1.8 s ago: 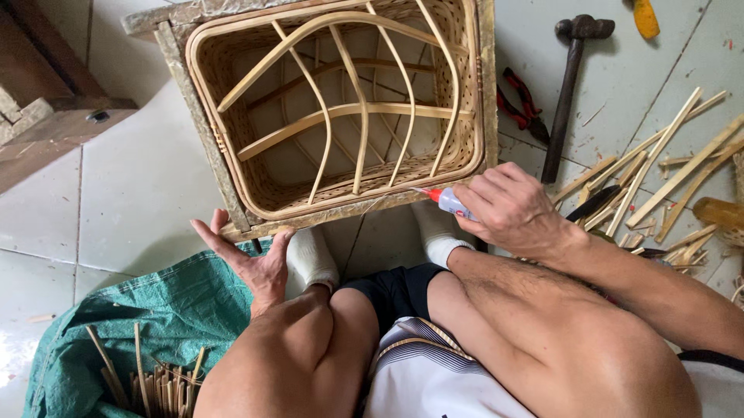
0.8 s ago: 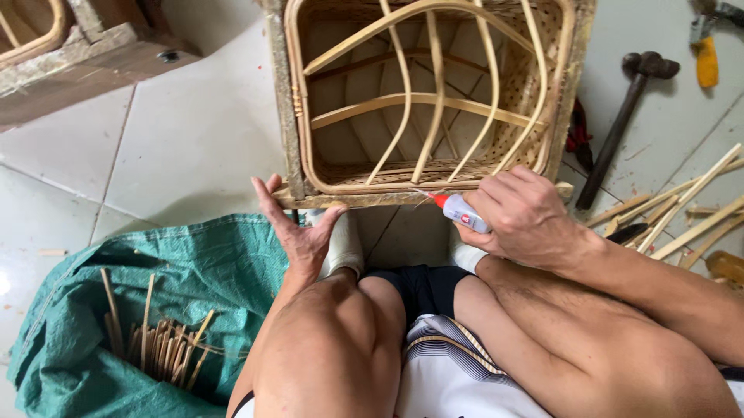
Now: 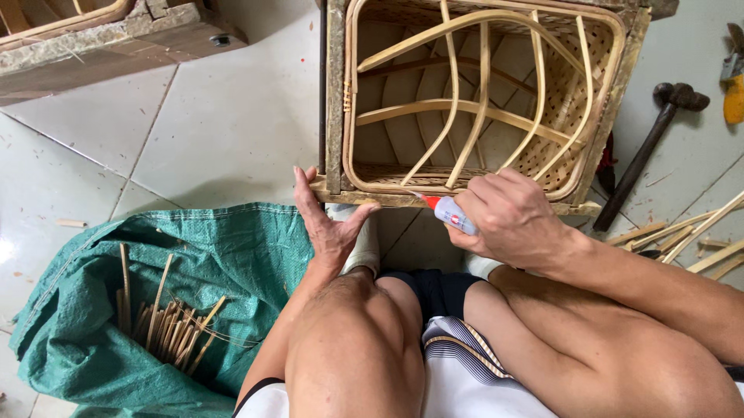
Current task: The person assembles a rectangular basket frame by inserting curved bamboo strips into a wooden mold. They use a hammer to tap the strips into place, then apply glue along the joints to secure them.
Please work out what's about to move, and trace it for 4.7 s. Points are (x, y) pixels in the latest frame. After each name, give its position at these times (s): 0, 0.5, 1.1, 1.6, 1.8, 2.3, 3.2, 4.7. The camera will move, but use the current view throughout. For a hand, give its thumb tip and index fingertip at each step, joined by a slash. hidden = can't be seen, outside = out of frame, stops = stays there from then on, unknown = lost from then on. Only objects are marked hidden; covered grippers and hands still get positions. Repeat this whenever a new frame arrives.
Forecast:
small white glue bottle with red nozzle: (451, 214) (439, 175) (367, 121) (368, 86) (372, 53) (375, 9) outside (507, 24)
left hand: (378, 208)/(295, 173) (359, 200)/(295, 159) (346, 178)/(328, 153) (347, 180)/(329, 154) (347, 180)/(329, 153) (346, 183)/(329, 153) (341, 182)/(328, 151) (335, 167)/(322, 148)
right hand: (452, 222)/(467, 206) (439, 188)/(446, 161) (388, 108)/(364, 99) (379, 69)/(362, 64) (388, 33)/(366, 33) outside outside (498, 45)/(527, 10)

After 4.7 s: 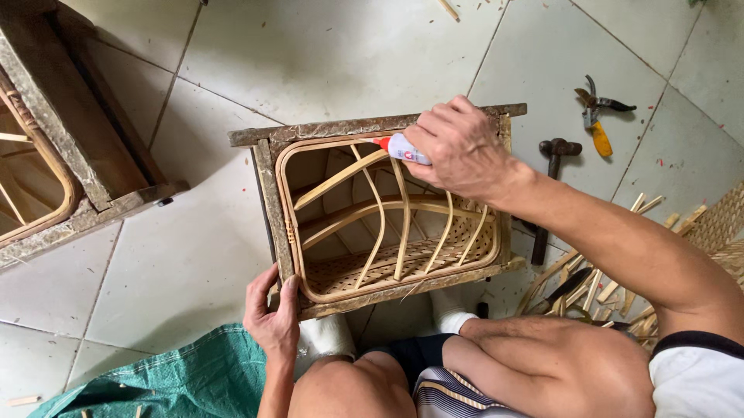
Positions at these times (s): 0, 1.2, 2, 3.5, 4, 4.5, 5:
small white glue bottle with red nozzle: (403, 147) (477, 154) (512, 162) (512, 260) (506, 274) (517, 297) (518, 291)
left hand: (291, 279)/(277, 266) (275, 288)/(267, 279) (268, 289)/(264, 284) (263, 288)/(261, 284) (264, 286)/(262, 281) (301, 313)/(266, 293) (321, 320)/(270, 297)
right hand: (401, 162)/(414, 137) (479, 165)/(491, 144) (510, 172)/(525, 152) (520, 257)/(504, 269) (514, 272)/(501, 286) (513, 308)/(523, 285) (520, 303)/(526, 283)

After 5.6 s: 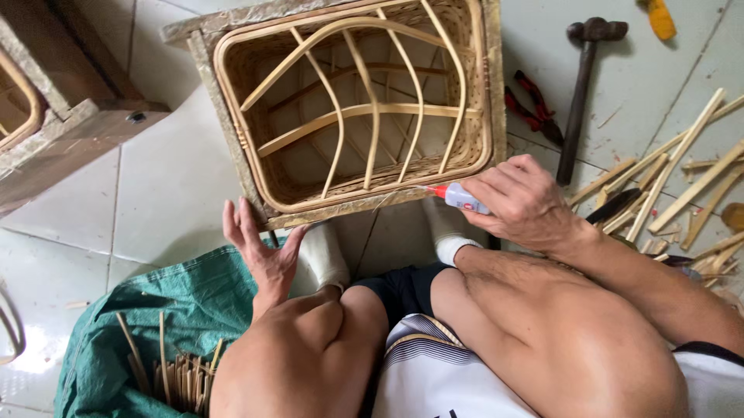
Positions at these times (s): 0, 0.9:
small white glue bottle with red nozzle: (463, 197) (396, 202)
right hand: (466, 206)/(466, 182) (402, 211)/(410, 194)

